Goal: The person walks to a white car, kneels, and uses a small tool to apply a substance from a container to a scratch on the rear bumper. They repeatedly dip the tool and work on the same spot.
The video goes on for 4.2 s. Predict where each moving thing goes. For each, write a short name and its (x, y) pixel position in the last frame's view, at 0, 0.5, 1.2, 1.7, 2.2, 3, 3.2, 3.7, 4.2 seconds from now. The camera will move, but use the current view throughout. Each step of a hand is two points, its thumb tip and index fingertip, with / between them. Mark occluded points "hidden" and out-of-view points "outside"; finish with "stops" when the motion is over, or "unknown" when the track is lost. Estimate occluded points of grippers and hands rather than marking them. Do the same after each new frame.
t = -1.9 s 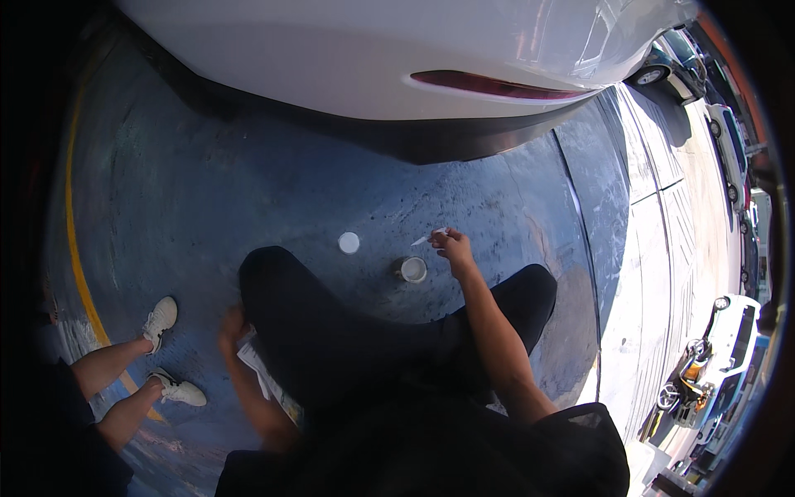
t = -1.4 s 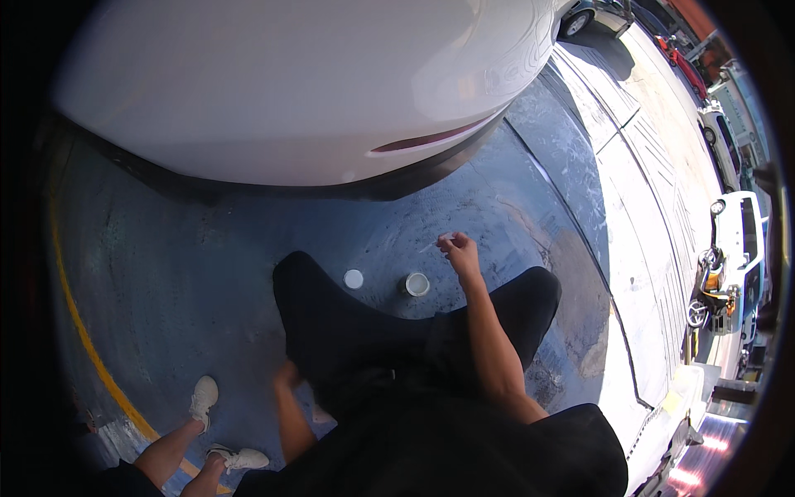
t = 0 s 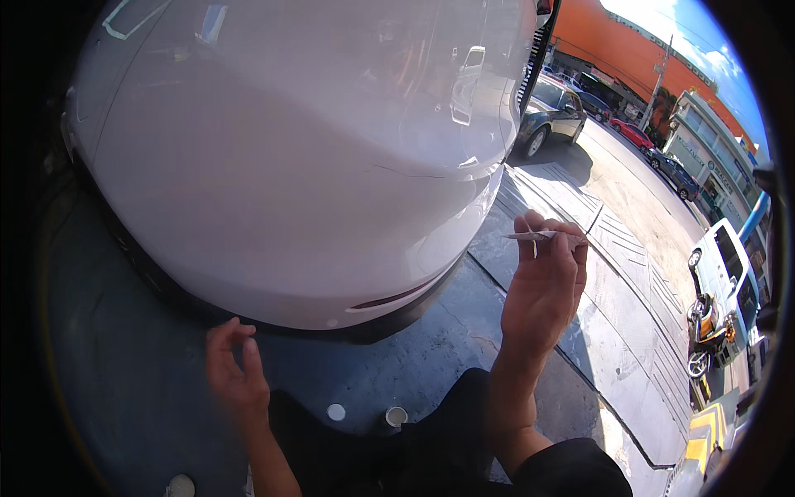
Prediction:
pointed folded paper applicator: (543, 236) (446, 171) (444, 177) (439, 171) (443, 176) (443, 175) (433, 163) stops
left hand: (251, 343)/(237, 320) (423, 221)/(298, 145) (444, 225)/(289, 153) (437, 219)/(285, 152) (439, 226)/(297, 155) (434, 224)/(296, 158) (422, 211)/(281, 141) unknown
right hand: (566, 243)/(561, 228) (479, 181)/(476, 162) (470, 188)/(476, 176) (461, 183)/(474, 170) (471, 189)/(474, 174) (467, 185)/(473, 169) (460, 173)/(464, 158) (464, 173)/(466, 158) (453, 174)/(468, 160)

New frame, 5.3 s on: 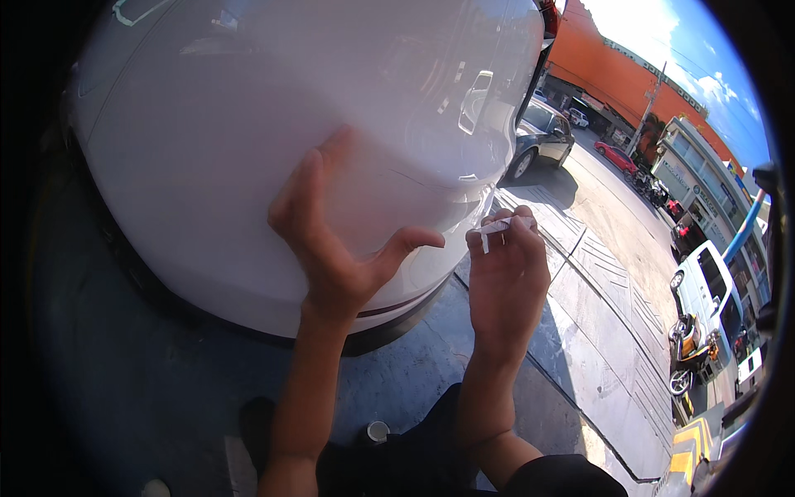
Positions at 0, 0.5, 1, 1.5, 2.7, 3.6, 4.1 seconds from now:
pointed folded paper applicator: (499, 226) (516, 247) (526, 261) hidden (504, 301) (505, 304) (498, 307)
left hand: (439, 240)/(320, 159) (424, 221)/(315, 151) (418, 219)/(329, 157) (427, 228)/(326, 156) (404, 207)/(337, 161) (397, 193)/(349, 161) (395, 193)/(351, 161)
right hand: (524, 224)/(518, 210) (538, 265)/(530, 256) (547, 272)/(534, 270) (541, 271)/(534, 265) (517, 309)/(510, 300) (513, 300)/(514, 298) (505, 302)/(507, 301)

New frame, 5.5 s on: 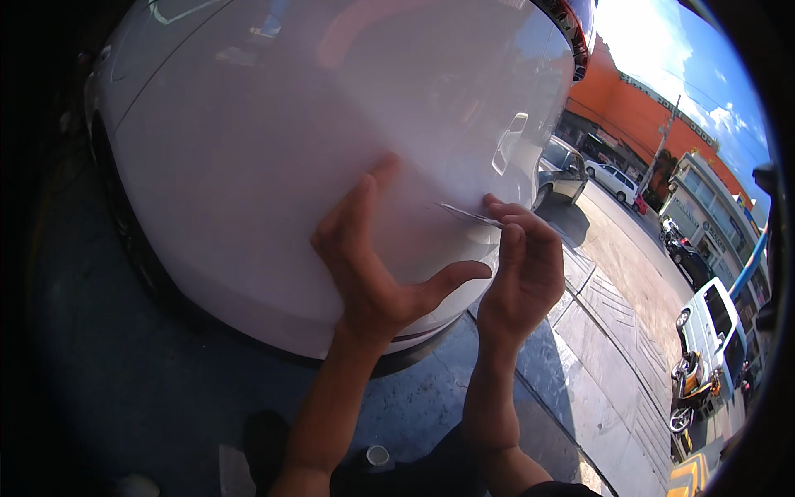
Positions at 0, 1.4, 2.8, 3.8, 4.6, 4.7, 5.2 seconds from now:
pointed folded paper applicator: (482, 219) (474, 213) (471, 213) (490, 236) (476, 224) (474, 218) (470, 213)
left hand: (482, 279)/(378, 179) (475, 258)/(374, 172) (469, 259)/(371, 173) unknown
right hand: (505, 226)/(504, 218) (499, 219)/(501, 213) (494, 221)/(497, 213) (510, 244)/(512, 236) (496, 229)/(497, 222) (495, 225)/(495, 219) (487, 214)/(487, 208)

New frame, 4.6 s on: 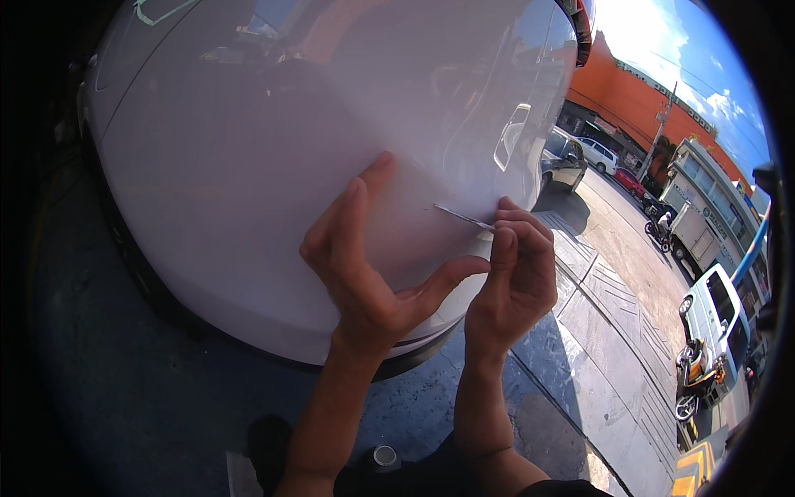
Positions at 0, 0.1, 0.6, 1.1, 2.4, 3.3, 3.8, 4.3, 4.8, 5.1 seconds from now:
pointed folded paper applicator: (476, 222) (473, 216) (469, 211) (466, 205) (472, 215) (476, 224) stops
right hand: (498, 228)/(498, 220) (496, 224)/(496, 216) (487, 211)/(487, 204) (488, 210)/(485, 203) (496, 220)/(493, 214) (503, 230)/(499, 225) (504, 230)/(498, 226) (502, 231)/(497, 225) stops

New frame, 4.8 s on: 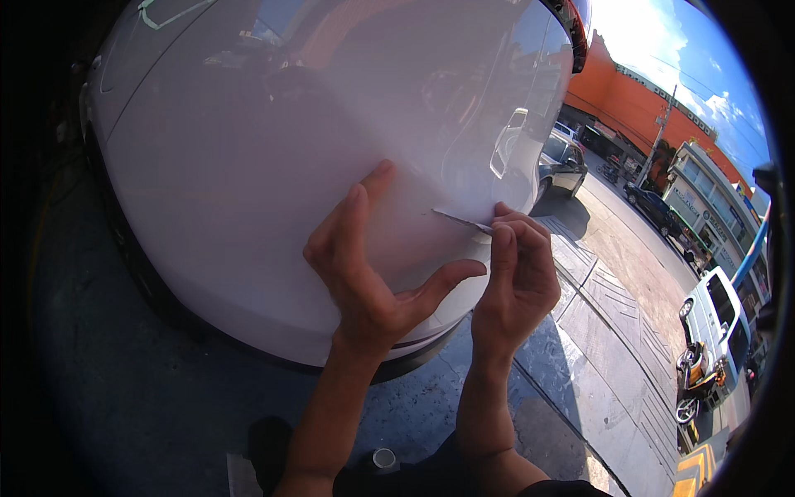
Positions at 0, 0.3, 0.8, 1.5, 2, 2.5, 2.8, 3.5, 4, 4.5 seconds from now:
pointed folded paper applicator: (475, 225) (474, 225) (473, 224) (523, 364) (401, 445) (405, 447) (402, 447) hidden hidden hidden
left hand: (474, 274)/(363, 190) (473, 272)/(361, 187) (471, 271)/(359, 184) (399, 295)/(330, 188) (347, 330)/(320, 295) (354, 333)/(329, 297) (358, 329)/(334, 294) stops
right hand: (498, 229)/(494, 225) (497, 228)/(494, 224) (497, 227)/(494, 223) (536, 359)/(532, 357) (408, 442)/(405, 441) (411, 440)/(408, 441) (408, 441)/(404, 443) (403, 448)/(400, 449) (393, 452)/(391, 452) (394, 451)/(391, 451)

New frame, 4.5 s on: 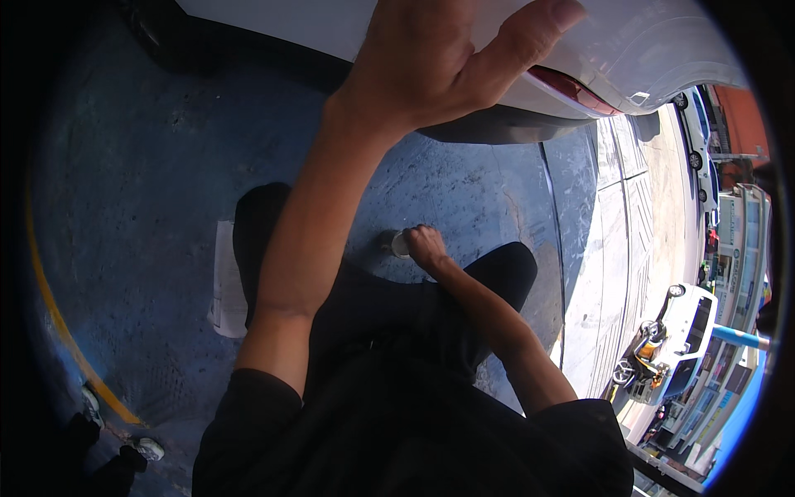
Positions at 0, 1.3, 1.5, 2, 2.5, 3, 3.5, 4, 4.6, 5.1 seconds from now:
pointed folded paper applicator: hidden (505, 234) (594, 226) hidden hidden hidden hidden hidden hidden hidden
left hand: (564, 13)/outside (533, 13)/outside (540, 15)/outside unknown
right hand: (412, 239)/(409, 238) (501, 263)/(502, 237) (587, 249)/(599, 232) unknown

